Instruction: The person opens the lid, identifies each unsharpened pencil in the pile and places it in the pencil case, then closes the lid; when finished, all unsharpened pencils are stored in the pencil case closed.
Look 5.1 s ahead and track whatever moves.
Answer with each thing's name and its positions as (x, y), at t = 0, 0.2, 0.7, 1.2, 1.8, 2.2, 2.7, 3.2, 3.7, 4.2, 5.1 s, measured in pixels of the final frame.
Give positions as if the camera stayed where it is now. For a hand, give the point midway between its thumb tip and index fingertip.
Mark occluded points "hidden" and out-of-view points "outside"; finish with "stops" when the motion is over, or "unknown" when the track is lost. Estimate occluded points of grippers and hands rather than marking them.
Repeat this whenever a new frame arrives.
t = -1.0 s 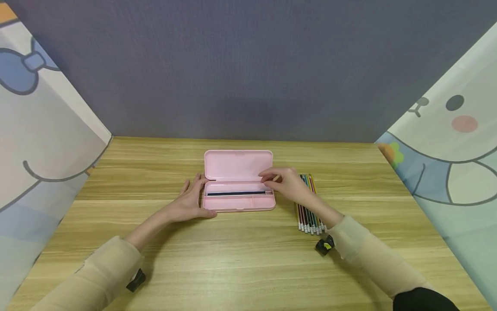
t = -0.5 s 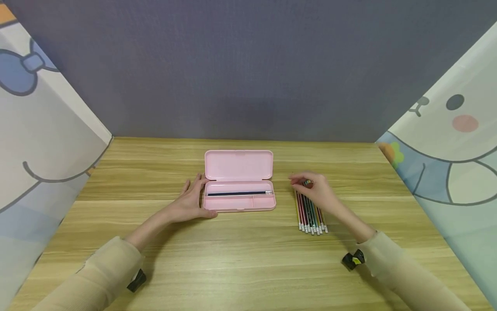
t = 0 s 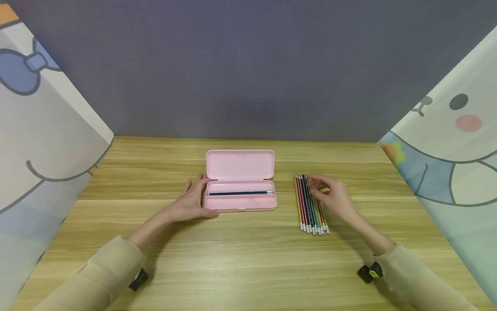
right hand: (311, 186) (313, 188) (318, 194) (319, 197) stops

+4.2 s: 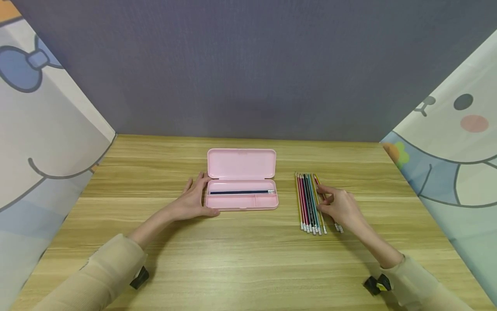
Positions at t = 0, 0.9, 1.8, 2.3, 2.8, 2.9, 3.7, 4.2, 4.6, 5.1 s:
yellow unsharpened pencil: (318, 204) (318, 204) (320, 204) (319, 204) (319, 204) (319, 203) (320, 196) (314, 183) (307, 174) (294, 165)
right hand: (322, 199) (322, 199) (323, 198) (323, 198) (322, 197) (322, 198) (324, 192) (317, 180) (309, 172) (295, 162)

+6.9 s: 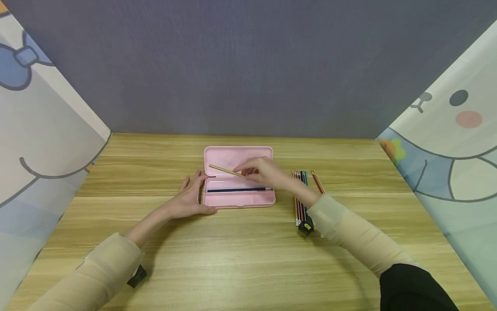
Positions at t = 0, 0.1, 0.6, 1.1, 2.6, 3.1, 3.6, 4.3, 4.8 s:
yellow unsharpened pencil: (241, 175) (241, 177) (241, 182) (240, 184) stops
right hand: (237, 176) (237, 178) (238, 181) (238, 181) (249, 175) (274, 170) (303, 171) (326, 180) (329, 186)

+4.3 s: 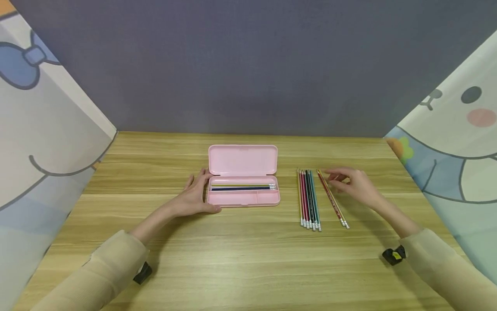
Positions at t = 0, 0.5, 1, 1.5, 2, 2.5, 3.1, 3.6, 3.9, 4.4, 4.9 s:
yellow unsharpened pencil: (333, 199) (333, 199) (333, 199) (333, 199) (333, 199) (333, 199) (333, 199) (333, 199) (335, 199) (336, 199) (336, 189)
right hand: (331, 179) (334, 185) (333, 187) (334, 191) (335, 193) (335, 193) (335, 193) (335, 193) (334, 193) (337, 193) (338, 182)

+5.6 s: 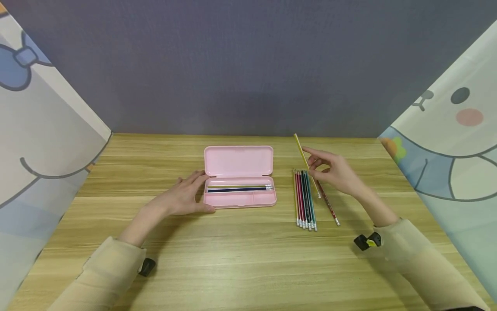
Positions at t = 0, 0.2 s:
yellow unsharpened pencil: (308, 166) (296, 162)
right hand: (309, 161) (295, 157)

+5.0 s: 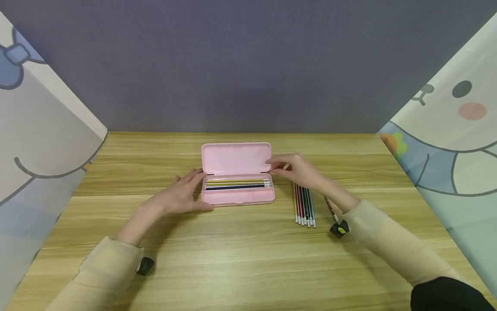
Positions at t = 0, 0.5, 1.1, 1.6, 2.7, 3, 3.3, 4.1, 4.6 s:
right hand: (270, 168) (293, 171) (309, 179) (312, 183) (313, 188) stops

